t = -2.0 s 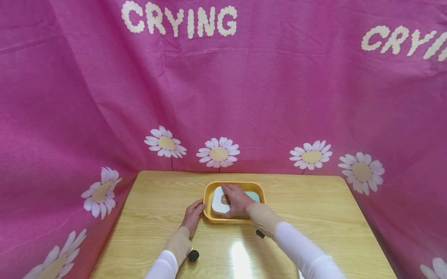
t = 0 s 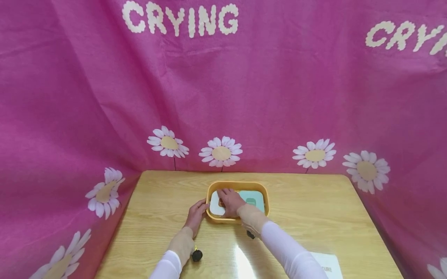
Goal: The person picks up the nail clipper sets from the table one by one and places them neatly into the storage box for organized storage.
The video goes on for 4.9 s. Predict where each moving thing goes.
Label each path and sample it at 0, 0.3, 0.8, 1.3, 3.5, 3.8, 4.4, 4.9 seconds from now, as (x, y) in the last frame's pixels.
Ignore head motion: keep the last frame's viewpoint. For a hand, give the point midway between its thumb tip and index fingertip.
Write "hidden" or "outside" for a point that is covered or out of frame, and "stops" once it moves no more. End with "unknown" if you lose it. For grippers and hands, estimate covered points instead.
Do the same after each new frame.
white square manicure case with brown lettering: (325, 267) (325, 267) (325, 267) (325, 267) (325, 267) (325, 267) (323, 276) (321, 274)
right hand: (221, 203) (221, 202) (220, 201) (224, 199) (298, 256) (302, 262) (311, 265) (309, 264)

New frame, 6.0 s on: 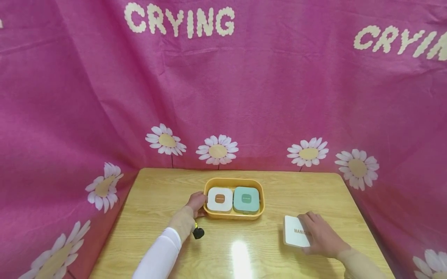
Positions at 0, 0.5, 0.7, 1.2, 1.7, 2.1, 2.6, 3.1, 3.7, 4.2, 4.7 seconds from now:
white square manicure case with brown lettering: (300, 232) (292, 222) (288, 218) (281, 210) (274, 207) (272, 206) (264, 203) (260, 201) (254, 199) (250, 199) (247, 198)
right hand: (298, 229) (291, 219) (287, 215) (281, 208) (274, 205) (272, 204) (265, 201) (261, 199) (255, 198) (251, 197) (249, 196)

